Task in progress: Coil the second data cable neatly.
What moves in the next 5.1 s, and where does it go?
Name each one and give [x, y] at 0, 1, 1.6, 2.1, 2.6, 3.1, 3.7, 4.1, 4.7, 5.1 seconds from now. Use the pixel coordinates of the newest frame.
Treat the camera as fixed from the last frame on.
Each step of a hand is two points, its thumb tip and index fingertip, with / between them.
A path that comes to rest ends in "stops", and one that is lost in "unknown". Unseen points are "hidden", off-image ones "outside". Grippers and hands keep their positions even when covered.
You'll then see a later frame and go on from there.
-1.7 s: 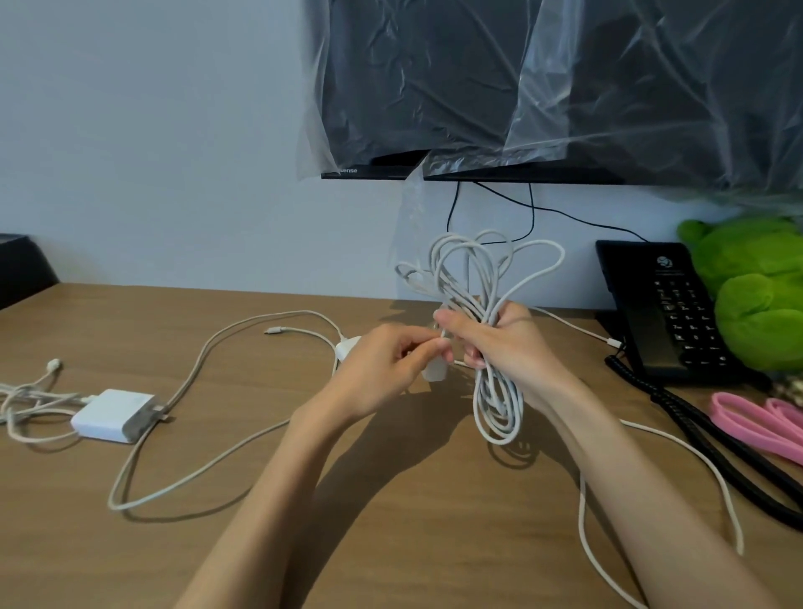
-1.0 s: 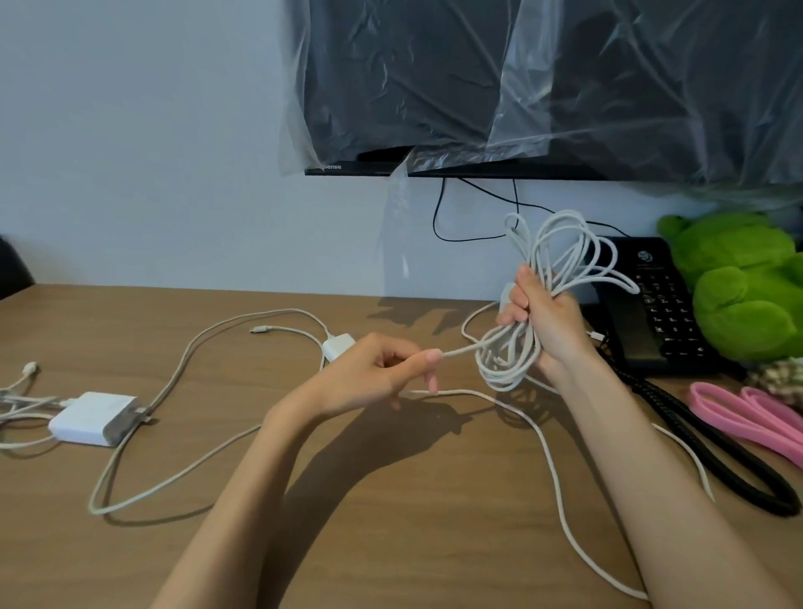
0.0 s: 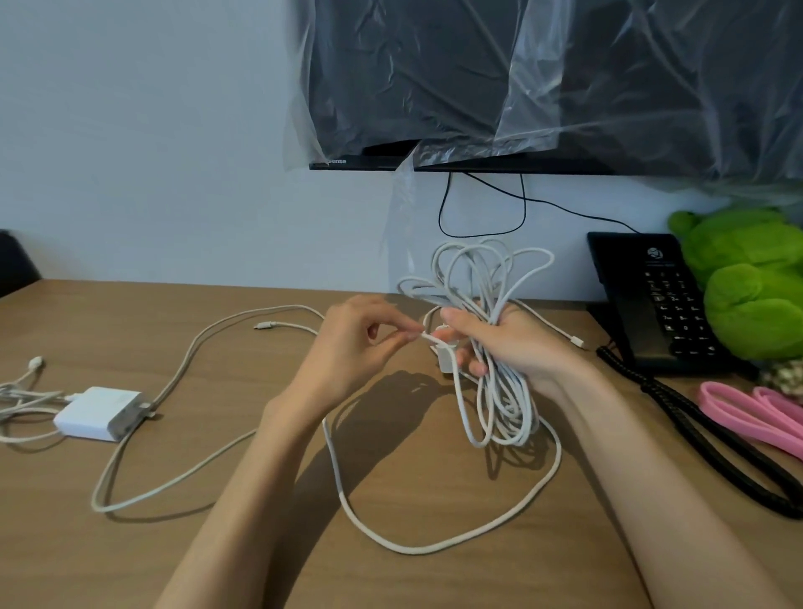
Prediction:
long white data cable with charger plug: [492, 342] [463, 344] [442, 355] [434, 359] [427, 348] [423, 346] [414, 352] [408, 351] [454, 321] [451, 336]
left hand: [418, 332]/[426, 327] [447, 369]/[473, 278] [425, 373]/[423, 332] [399, 375]/[395, 364] [387, 347]/[381, 340] [379, 346]/[377, 337] [386, 381]/[380, 354] [405, 353]/[382, 341] [372, 329]/[375, 340] [378, 329]/[390, 348]
right hand: [439, 313]/[433, 329] [438, 371]/[450, 348] [438, 387]/[442, 377] [437, 387]/[448, 378] [457, 362]/[448, 348] [446, 347]/[455, 342] [400, 374]/[417, 340] [398, 365]/[418, 358] [443, 317]/[457, 332] [426, 329]/[430, 343]

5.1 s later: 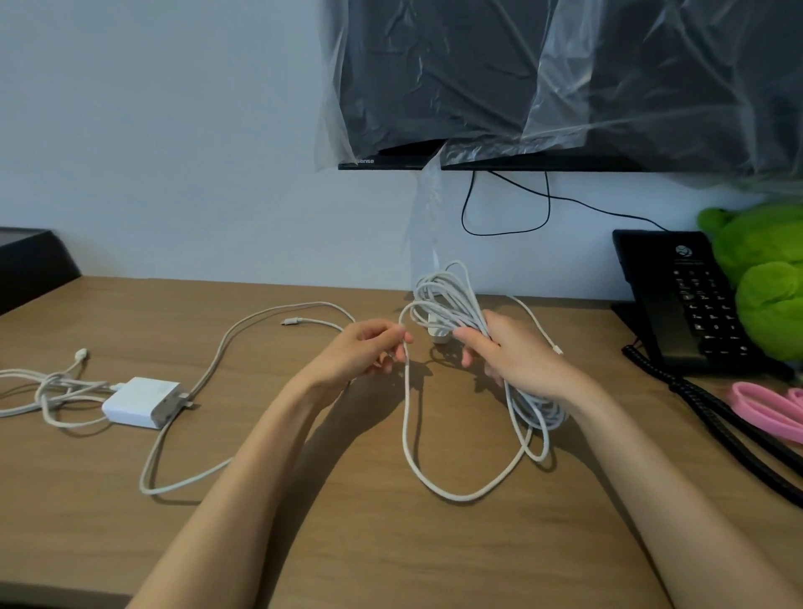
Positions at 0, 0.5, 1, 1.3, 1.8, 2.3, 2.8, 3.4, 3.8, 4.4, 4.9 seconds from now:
long white data cable with charger plug: [477, 333] [469, 354] [466, 355] [467, 355] [513, 329] [550, 274] [544, 280] [549, 269] [539, 274] [569, 266] [504, 317]
left hand: [405, 325]/[416, 343] [414, 325]/[410, 333] [410, 319]/[405, 328] [407, 311]/[406, 323] [415, 332]/[424, 331] [448, 350]/[458, 314] [435, 338]/[438, 340] [378, 343]/[370, 330] [451, 340]/[452, 320] [432, 351]/[438, 351] [425, 294]/[424, 300]
right hand: [452, 325]/[456, 339] [437, 343]/[418, 347] [429, 350]/[438, 368] [433, 349]/[442, 364] [475, 307]/[483, 324] [520, 248]/[531, 270] [513, 254]/[525, 281] [529, 245]/[531, 268] [517, 252]/[522, 285] [550, 252]/[546, 269] [467, 303]/[471, 309]

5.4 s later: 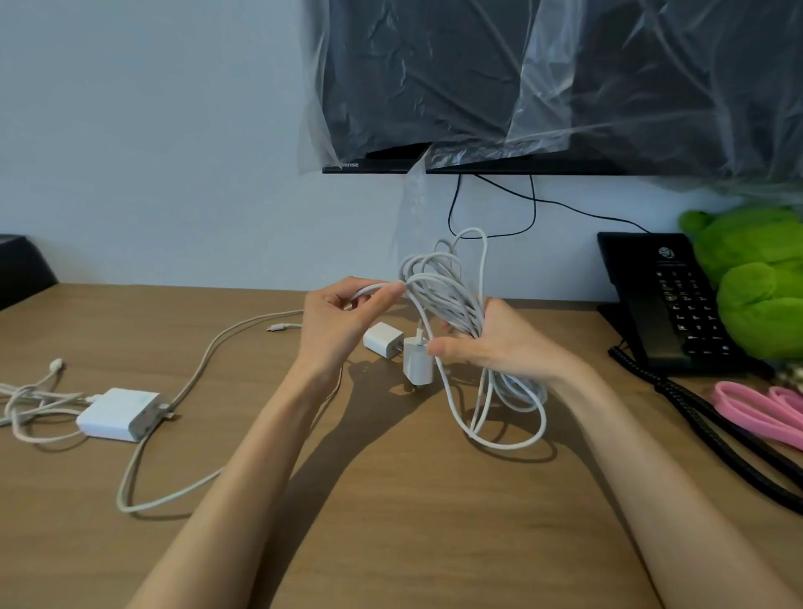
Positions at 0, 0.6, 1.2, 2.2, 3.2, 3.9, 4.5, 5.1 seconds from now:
long white data cable with charger plug: [477, 333] [472, 343] [481, 341] [520, 299] [498, 328] [549, 291] [552, 305] [502, 326]
left hand: [404, 285]/[401, 288] [388, 275]/[383, 285] [388, 287]/[388, 294] [408, 292]/[417, 322] [459, 321]/[463, 357] [471, 379]/[457, 419] [342, 295]/[345, 310] [452, 307]/[449, 317]
right hand: [418, 343]/[431, 328] [424, 344]/[437, 355] [428, 334]/[447, 337] [484, 269]/[488, 297] [448, 300]/[464, 329] [526, 256]/[524, 278] [517, 268]/[520, 290] [462, 288]/[454, 307]

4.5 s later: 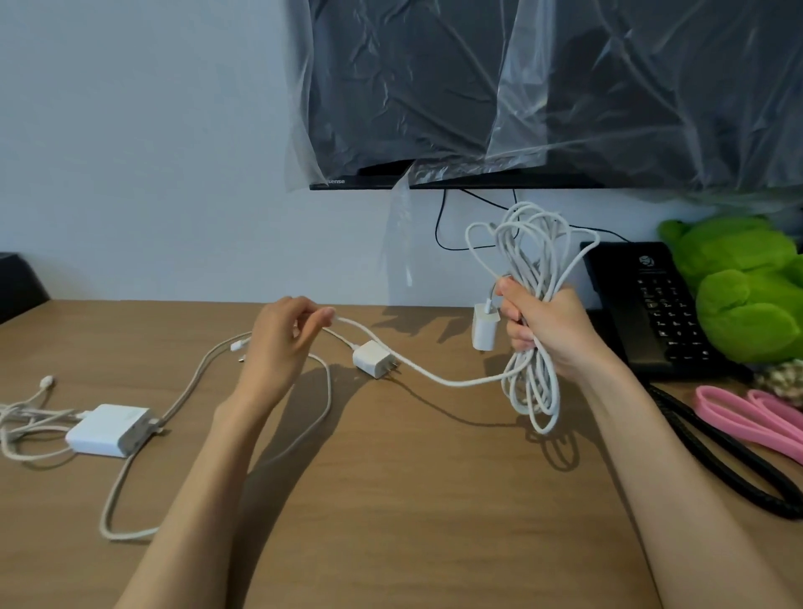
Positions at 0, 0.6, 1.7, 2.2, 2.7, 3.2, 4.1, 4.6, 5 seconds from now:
long white data cable with charger plug: [532, 314] [484, 335] [496, 326] [496, 330] [489, 338] [475, 339] [421, 382] [453, 394] [460, 402]
left hand: [330, 308]/[333, 323] [435, 318]/[431, 328] [360, 303]/[382, 306] [411, 371]/[441, 367] [384, 340]/[403, 338] [383, 359]/[409, 370] [404, 302]/[415, 317] [435, 342]/[430, 357] [425, 364]/[433, 359]
right hand: [498, 279]/[501, 301] [445, 299]/[438, 318] [444, 319]/[450, 329] [444, 340]/[435, 336] [451, 369]/[456, 360] [427, 348]/[429, 348] [421, 381]/[423, 385] [422, 412]/[436, 408] [425, 420]/[425, 419]

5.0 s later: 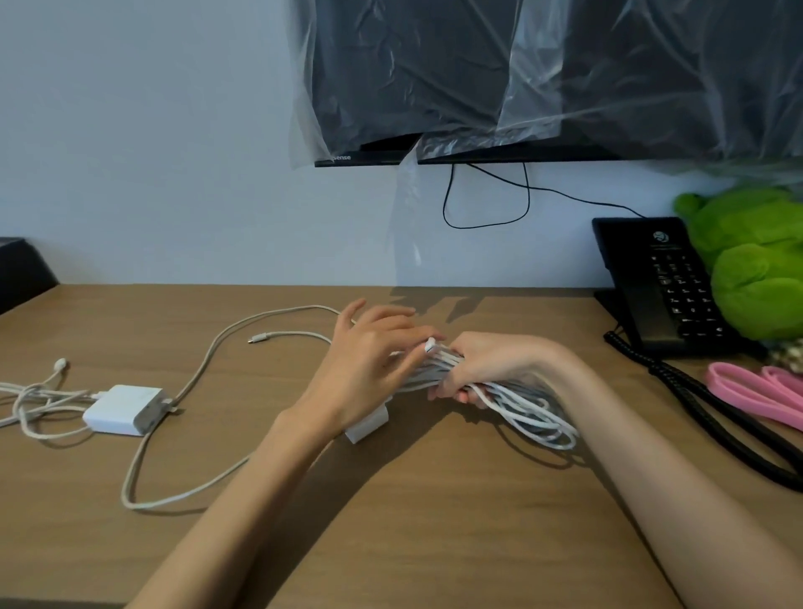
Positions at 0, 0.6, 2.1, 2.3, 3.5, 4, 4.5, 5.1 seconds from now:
long white data cable with charger plug: [470, 380] [483, 377] [448, 373] [448, 374] [488, 328] [485, 330] [486, 327] [490, 325]
left hand: [436, 342]/[444, 338] [459, 351]/[464, 337] [390, 205]/[420, 225] [367, 186]/[403, 201] [435, 357]/[425, 398] [443, 286]/[481, 322] [456, 334]/[456, 343] [441, 320]/[450, 331]
right hand: [436, 398]/[435, 398] [442, 383]/[430, 376] [444, 397]/[448, 373] [446, 396]/[450, 366] [475, 325]/[483, 309] [483, 322]/[485, 296] [469, 319]/[475, 305] [471, 336]/[467, 329]

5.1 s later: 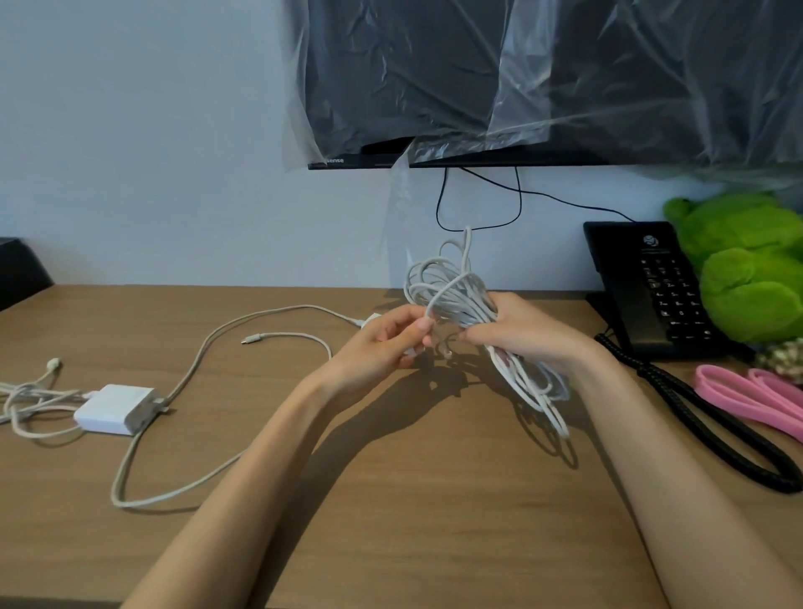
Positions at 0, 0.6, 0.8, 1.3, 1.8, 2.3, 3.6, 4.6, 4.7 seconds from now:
long white data cable with charger plug: [479, 326] [475, 335] [466, 335] [448, 340] [440, 347] [437, 327] [460, 363] stops
left hand: [431, 321]/[439, 332] [432, 330]/[445, 340] [413, 334]/[412, 331] [426, 253]/[426, 260] [447, 273]/[449, 287] [443, 230]/[442, 241] [433, 344]/[435, 324] [436, 347]/[439, 337] [437, 348]/[440, 339]
right hand: [461, 337]/[458, 331] [455, 344]/[434, 332] [451, 338]/[449, 322] [455, 336]/[436, 312] [456, 343]/[427, 323] [447, 332]/[434, 301] [441, 363]/[451, 322] [463, 322]/[451, 318] [466, 322]/[448, 309]

